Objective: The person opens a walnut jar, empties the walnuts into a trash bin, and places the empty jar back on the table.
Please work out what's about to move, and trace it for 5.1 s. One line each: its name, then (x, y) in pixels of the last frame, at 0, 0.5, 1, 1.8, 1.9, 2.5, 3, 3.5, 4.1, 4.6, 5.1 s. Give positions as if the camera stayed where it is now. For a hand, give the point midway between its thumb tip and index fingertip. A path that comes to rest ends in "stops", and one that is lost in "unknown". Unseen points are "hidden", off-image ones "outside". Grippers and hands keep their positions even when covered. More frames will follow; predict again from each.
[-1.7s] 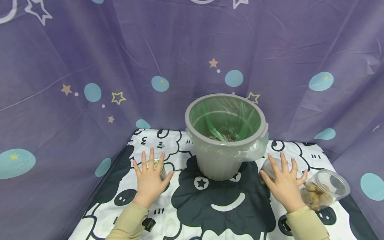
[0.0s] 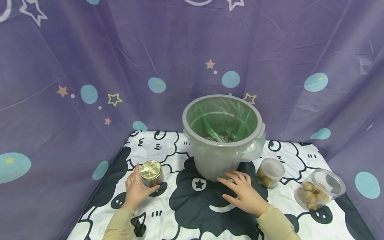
small clear jar: (153, 178) (153, 178) (153, 177) (156, 178) (158, 179) (166, 183) (169, 185) (170, 186) (173, 188) stops
gold metal jar lid: (151, 169) (151, 169) (150, 170) (155, 170) (157, 172) (169, 175) (174, 181) (177, 183) (180, 185) stops
left hand: (144, 174) (143, 176) (144, 175) (152, 175) (154, 174) (164, 177) (169, 182) (171, 184) (172, 185) stops
right hand: (215, 187) (198, 192) (189, 192) (178, 186) (178, 185) (173, 181) (168, 185) (169, 186) (168, 186) (170, 189) (171, 188)

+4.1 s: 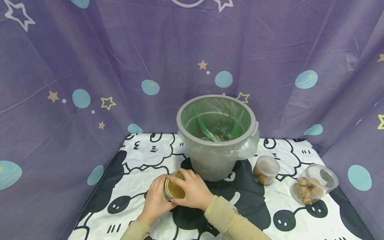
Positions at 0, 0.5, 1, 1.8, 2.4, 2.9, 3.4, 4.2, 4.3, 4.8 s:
small clear jar: (168, 189) (168, 191) (169, 191) (170, 193) (172, 192) (173, 190) (174, 190) (176, 192) (176, 191) (178, 189)
gold metal jar lid: (176, 187) (176, 188) (177, 188) (178, 190) (180, 189) (181, 186) (181, 187) (184, 190) (185, 188) (186, 185)
left hand: (169, 187) (170, 189) (171, 188) (173, 190) (176, 190) (176, 188) (176, 188) (179, 190) (179, 189) (182, 186)
right hand: (165, 188) (167, 190) (168, 190) (169, 193) (172, 196) (173, 186) (174, 188) (175, 193) (176, 187) (178, 184)

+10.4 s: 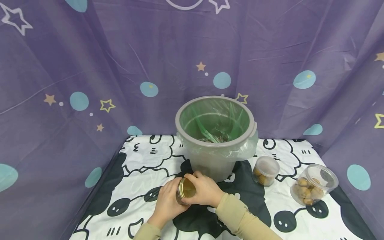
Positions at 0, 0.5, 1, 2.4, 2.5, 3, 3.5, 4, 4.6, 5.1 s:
gold metal jar lid: (187, 189) (189, 188) (206, 186) (254, 199) (256, 200) (260, 203) stops
left hand: (182, 191) (180, 189) (178, 188) (172, 188) stops
right hand: (179, 189) (180, 190) (199, 188) (248, 201) (249, 201) (256, 204) (257, 205) (257, 206) (259, 205) (261, 190)

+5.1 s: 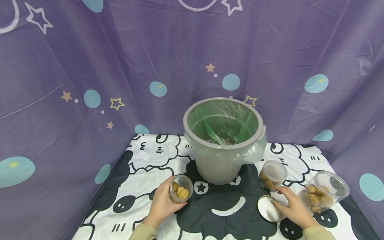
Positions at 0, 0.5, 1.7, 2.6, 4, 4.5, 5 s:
small clear jar: (180, 189) (180, 189) (180, 189) (180, 189) (167, 165) (165, 153) (167, 139)
bunch of walnuts: (180, 191) (180, 191) (180, 191) (180, 191) (167, 166) (165, 155) (167, 141)
left hand: (176, 189) (176, 189) (176, 189) (176, 189) (162, 165) (160, 153) (161, 139)
right hand: (268, 195) (264, 173) (242, 138) (233, 141) unknown

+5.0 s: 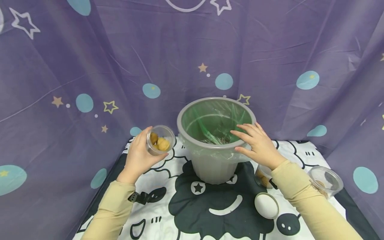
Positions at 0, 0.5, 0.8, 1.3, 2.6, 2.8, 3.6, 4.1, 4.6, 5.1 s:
small clear jar: (160, 141) (167, 130) (173, 124) (176, 119) (181, 119) (181, 119) (184, 118) (182, 115) (184, 116) (191, 119)
bunch of walnuts: (160, 143) (168, 132) (173, 128) (176, 124) (182, 124) (182, 124) (185, 126) (184, 124) (185, 125) hidden
left hand: (155, 141) (162, 130) (167, 125) (170, 120) (177, 117) (178, 118) (182, 115) (180, 111) (182, 112) (188, 115)

